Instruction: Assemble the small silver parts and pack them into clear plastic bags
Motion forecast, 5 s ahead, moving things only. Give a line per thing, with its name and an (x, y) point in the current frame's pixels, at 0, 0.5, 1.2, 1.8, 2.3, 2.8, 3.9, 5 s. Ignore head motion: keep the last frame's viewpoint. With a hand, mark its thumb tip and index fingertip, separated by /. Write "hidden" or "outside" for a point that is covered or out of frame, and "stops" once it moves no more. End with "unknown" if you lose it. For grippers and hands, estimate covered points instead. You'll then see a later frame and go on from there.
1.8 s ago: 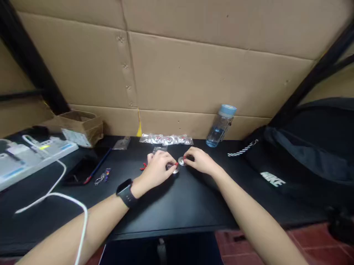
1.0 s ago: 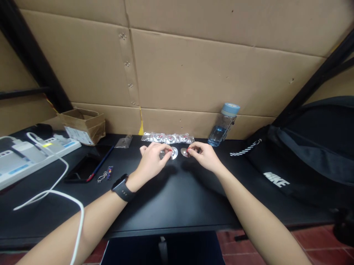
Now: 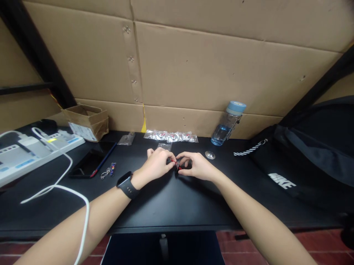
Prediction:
silver disc with red stem: (176, 166) (175, 164) (175, 163) (178, 161) (196, 150) (194, 160) (183, 158) (182, 156)
silver disc with red stem: (179, 166) (177, 163) (177, 163) (181, 161) (198, 150) (196, 159) (184, 158) (183, 156)
small clear plastic bag: (165, 146) (165, 146) (165, 146) (166, 149) (176, 153) (180, 156) (178, 155) (177, 155)
left hand: (174, 162)/(175, 163) (173, 165)/(175, 164) (174, 166)/(174, 164) (167, 153)/(166, 145) (179, 172)/(183, 162) (183, 178)/(188, 169) stops
right hand: (180, 173)/(176, 161) (177, 167)/(177, 157) (177, 168)/(174, 157) (179, 169)/(176, 155) (198, 157)/(196, 147) (193, 166)/(191, 157) (187, 161)/(186, 161) (185, 159)/(189, 157)

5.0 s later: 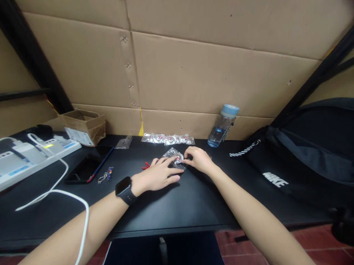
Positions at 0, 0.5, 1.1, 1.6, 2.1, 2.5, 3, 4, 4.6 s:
small clear plastic bag: (175, 157) (178, 160) (179, 162) (177, 161) (174, 157) (174, 159) (175, 161) (176, 153) (167, 137)
left hand: (180, 177)/(184, 172) (180, 180)/(185, 175) (177, 174)/(181, 173) (171, 164)/(171, 163) (166, 157)/(167, 163) (168, 158)/(164, 164) (169, 159)/(172, 161) (170, 156)/(166, 162) (153, 150)/(154, 153)
right hand: (183, 161)/(187, 159) (181, 161)/(183, 157) (182, 162)/(182, 159) (182, 167)/(182, 161) (182, 158)/(183, 162) (181, 158)/(181, 156) (179, 165)/(173, 159) (180, 158)/(180, 149) (168, 137)/(170, 133)

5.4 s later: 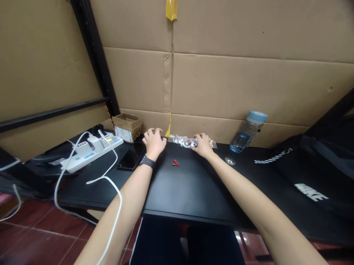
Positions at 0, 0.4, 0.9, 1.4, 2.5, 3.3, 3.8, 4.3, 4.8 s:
small clear plastic bag: (161, 138) (165, 140) (205, 152) (213, 152) stops
round silver disc: (230, 160) (230, 160) (229, 160) (229, 160) (205, 157) (207, 156) (206, 155) (207, 156) (214, 175)
small red stem: (176, 162) (176, 162) (176, 163) (176, 164) (202, 158) (201, 156) (199, 154) (201, 156) (213, 172)
left hand: (163, 139)/(162, 132) (162, 140)/(162, 137) (194, 160)/(198, 141) (177, 162)/(177, 161) (203, 156)/(202, 158) (206, 156)/(204, 157) (205, 155)/(202, 157) (205, 154)/(203, 156) (199, 148)/(199, 150)
right hand: (193, 146)/(194, 139) (223, 152)/(222, 147) (229, 166)/(224, 156) (229, 164)/(227, 158) (210, 161)/(207, 151) (210, 160)/(208, 150) (210, 159)/(208, 150) (209, 156)/(206, 158) (214, 165)/(214, 167)

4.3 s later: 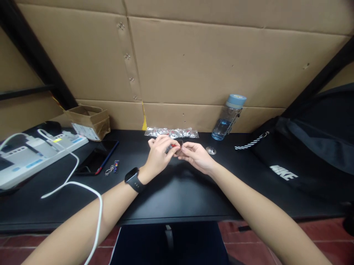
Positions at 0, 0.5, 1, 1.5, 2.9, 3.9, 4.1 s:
round silver disc: (181, 148) (191, 167) (193, 163) stops
round silver disc: (211, 151) (211, 151) (211, 151) (210, 150) (216, 149) (176, 151) (176, 151)
small red stem: (177, 148) (191, 163) (195, 158) stops
small red stem: hidden hidden hidden (152, 157) (163, 150) (175, 149) (176, 150)
left hand: (178, 146)/(177, 148) (171, 140)/(172, 143) (179, 155)/(179, 157) (152, 162)/(153, 157) (167, 151)/(166, 152) (178, 151)/(179, 151) (179, 151)/(179, 153)
right hand: (182, 149)/(180, 150) (189, 157)/(190, 159) (205, 154)/(199, 152) (212, 156)/(205, 146) (217, 155)/(210, 146) (178, 164)/(179, 145) (178, 163)/(179, 145)

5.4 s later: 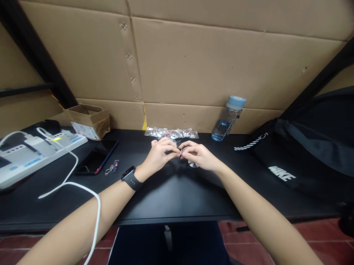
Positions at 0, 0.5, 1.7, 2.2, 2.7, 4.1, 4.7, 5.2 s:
round silver disc: (194, 164) (194, 164) (194, 164) (195, 164) (186, 144) (178, 147) (178, 149) (183, 147)
round silver disc: (181, 153) (182, 153) (199, 157) (202, 156) (193, 148) (181, 150) (180, 150) (185, 147)
small red stem: (195, 159) (195, 159) (195, 159) (194, 159) (182, 146) hidden hidden hidden
small red stem: (179, 153) (179, 153) (202, 154) (205, 153) (196, 148) (183, 153) (182, 150) (188, 147)
left hand: (180, 153)/(180, 155) (182, 153)/(180, 156) (176, 154)/(180, 145) (194, 167)/(200, 160) (181, 149)/(187, 141) (179, 148)/(181, 142) (178, 148)/(180, 146) (163, 141)/(171, 137)
right hand: (183, 155)/(181, 160) (182, 155)/(183, 159) (203, 152)/(207, 155) (206, 151)/(209, 154) (201, 146)/(197, 148) (182, 152)/(179, 140) (180, 155)/(175, 143) (183, 153)/(181, 140)

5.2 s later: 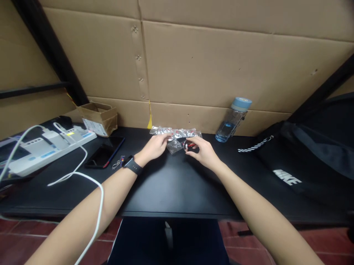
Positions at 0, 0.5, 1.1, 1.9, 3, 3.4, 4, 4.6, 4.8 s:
small clear plastic bag: (175, 146) (179, 149) (181, 150) (180, 149) (184, 152) (185, 152) (182, 148) stops
round silver disc: (186, 146) (194, 147) (192, 155) (186, 152) (182, 147) (183, 148) hidden hidden hidden
round silver disc: (188, 146) (196, 147) (193, 154) (187, 152) (183, 147) (184, 148) hidden hidden hidden
small red stem: (191, 146) (199, 146) (193, 151) (189, 151) hidden hidden hidden hidden hidden
left hand: (167, 140)/(175, 136) (179, 162)/(185, 158) (183, 167)/(189, 160) (183, 167)/(189, 160) (182, 171)/(189, 164) (180, 156)/(180, 151) (177, 147)/(174, 153) (177, 149)/(179, 149) (180, 153)/(182, 146)
right hand: (187, 152)/(184, 139) (196, 154)/(194, 146) (191, 160)/(192, 154) (189, 155)/(188, 154) (186, 152)/(188, 147) (190, 156)/(188, 148) (189, 146)/(190, 152) (187, 155)/(180, 148) (183, 151)/(180, 146)

